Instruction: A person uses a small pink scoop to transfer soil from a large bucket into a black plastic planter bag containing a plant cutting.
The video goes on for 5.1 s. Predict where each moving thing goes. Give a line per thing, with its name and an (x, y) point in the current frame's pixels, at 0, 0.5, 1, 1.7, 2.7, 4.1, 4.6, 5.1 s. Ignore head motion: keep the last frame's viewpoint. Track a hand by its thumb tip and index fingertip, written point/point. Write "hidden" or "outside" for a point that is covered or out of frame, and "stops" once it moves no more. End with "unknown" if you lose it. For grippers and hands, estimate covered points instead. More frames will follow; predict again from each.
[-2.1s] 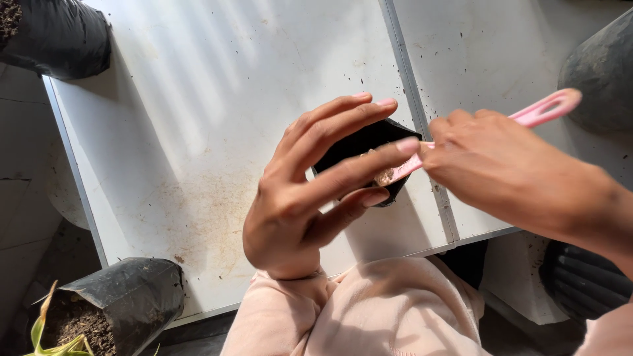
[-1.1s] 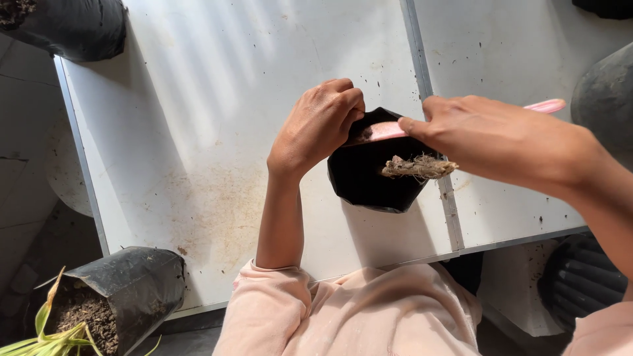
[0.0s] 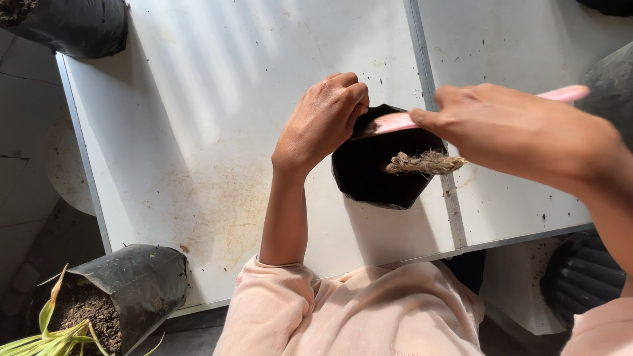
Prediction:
small pink plastic scoop: (465, 112) (458, 128) (458, 121) (428, 117) (405, 127) (452, 120) (425, 116) (423, 103)
left hand: (346, 104)/(353, 116) (344, 106)/(353, 116) (341, 106)/(351, 117) (309, 181)/(302, 180) (290, 148)/(289, 162) (319, 112)/(323, 117) (326, 104)/(328, 110) (320, 105)/(331, 115)
right hand: (413, 136)/(442, 158) (434, 143)/(441, 168) (430, 139)/(442, 153) (430, 134)/(418, 143) (418, 142)/(391, 151) (474, 134)/(429, 139) (440, 121)/(411, 141) (402, 127)/(395, 130)

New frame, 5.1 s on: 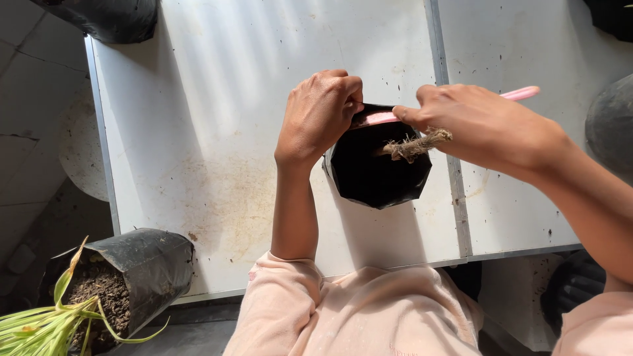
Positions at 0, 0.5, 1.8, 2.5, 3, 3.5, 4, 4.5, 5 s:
small pink plastic scoop: (440, 108) (451, 142) (456, 163) (459, 156) (467, 168) (443, 159) (457, 152) (454, 177) (531, 152)
left hand: (339, 103)/(349, 114) (358, 104)/(353, 106) (358, 122)/(371, 113) (362, 106)/(368, 118) (363, 108)/(369, 119) (368, 107)/(371, 118) (373, 111)/(374, 117) (374, 110)/(374, 117) (416, 137)/(442, 106)
right hand: (418, 130)/(411, 133) (481, 158)/(412, 137) (464, 170)/(455, 184) (474, 169)/(453, 174) (479, 174)/(457, 176) (449, 168)/(426, 161) (455, 158)/(434, 146) (452, 180)/(430, 157) (510, 168)/(475, 148)

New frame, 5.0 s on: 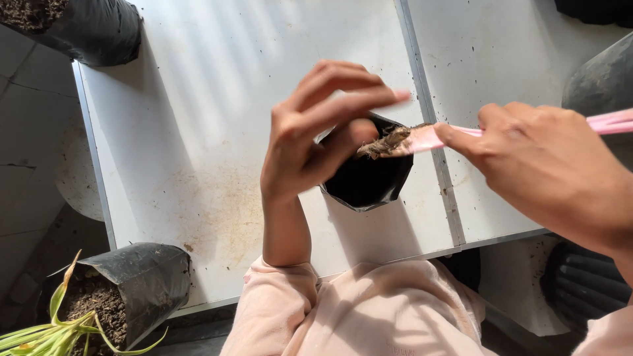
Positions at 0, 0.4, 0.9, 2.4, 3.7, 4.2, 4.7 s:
small pink plastic scoop: (504, 133) (455, 147) (461, 156) (439, 126) hidden hidden outside
left hand: (377, 122)/(400, 91) (391, 129)/(408, 123) (385, 125)/(402, 117) (388, 125)/(404, 119) (405, 137)/(409, 112) (422, 332)/(417, 308) outside
right hand: (486, 150)/(451, 135) (435, 164)/(412, 155) (450, 173)/(417, 162) (426, 135)/(434, 150) unknown

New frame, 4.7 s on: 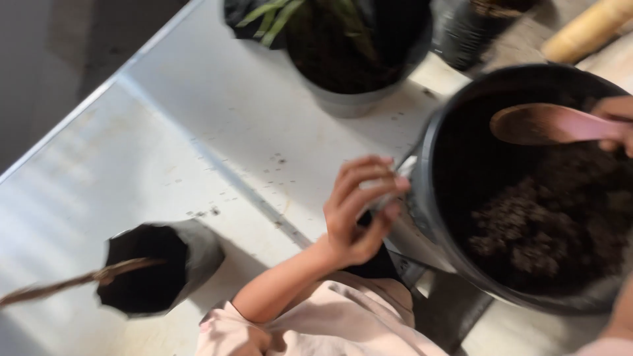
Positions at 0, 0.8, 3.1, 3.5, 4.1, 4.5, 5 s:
small pink plastic scoop: (574, 125) (548, 116) (386, 146) (216, 175) (226, 203) (223, 204) (210, 197)
brown woody plant cutting: (84, 279) (84, 279) (84, 279) (84, 279) (104, 276) (108, 277) (115, 276)
left hand: (395, 204)/(404, 186) (469, 101)/(486, 88) outside outside outside/(9, 306) stops
right hand: (607, 150)/(595, 138) (519, 116)/(545, 126) (379, 154)/(417, 151) (210, 198)/(234, 182) (226, 210)/(220, 217) (227, 207)/(220, 218) (212, 204)/(208, 215)

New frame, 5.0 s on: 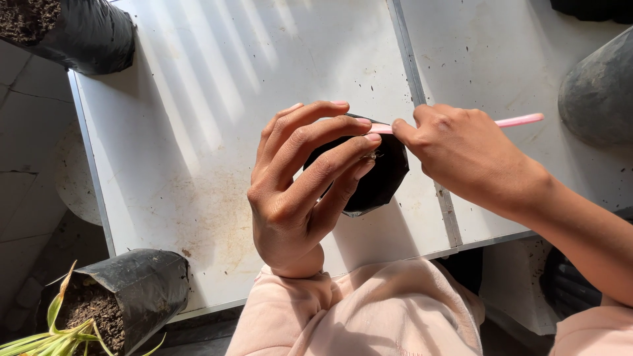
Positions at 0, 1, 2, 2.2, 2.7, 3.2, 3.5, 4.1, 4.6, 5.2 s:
small pink plastic scoop: (440, 128) (478, 152) (451, 153) (453, 142) (515, 146) outside outside outside outside outside
brown woody plant cutting: (372, 155) (371, 158) (376, 156) (372, 159) (352, 147) stops
left hand: (361, 149)/(374, 139) (361, 153)/(373, 138) (362, 153)/(374, 139) (361, 152)/(374, 141) (373, 180)/(359, 145) (393, 270)/(375, 222) (615, 299)/outside outside outside outside
right hand: (435, 135)/(419, 143) (469, 164)/(456, 169) (434, 165)/(422, 165) (439, 153)/(430, 160) (509, 152)/(476, 151) outside outside outside outside outside

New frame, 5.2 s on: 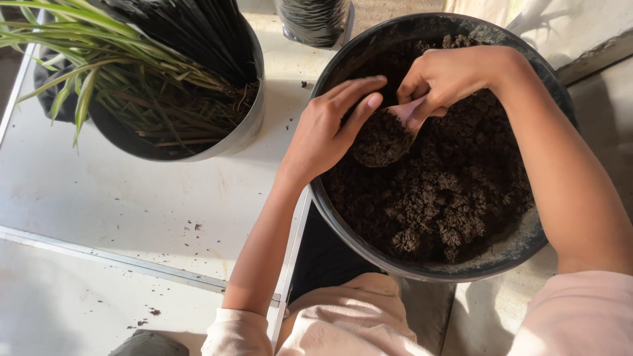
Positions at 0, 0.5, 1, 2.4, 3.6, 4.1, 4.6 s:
small pink plastic scoop: (425, 107) (433, 105) (222, 234) outside outside outside (122, 351)
left hand: (376, 100)/(385, 77) (234, 201)/(259, 141) outside outside outside outside outside
right hand: (408, 134)/(422, 126) (414, 124)/(434, 130) (229, 256)/(244, 239) outside outside outside (126, 344)/(135, 355)

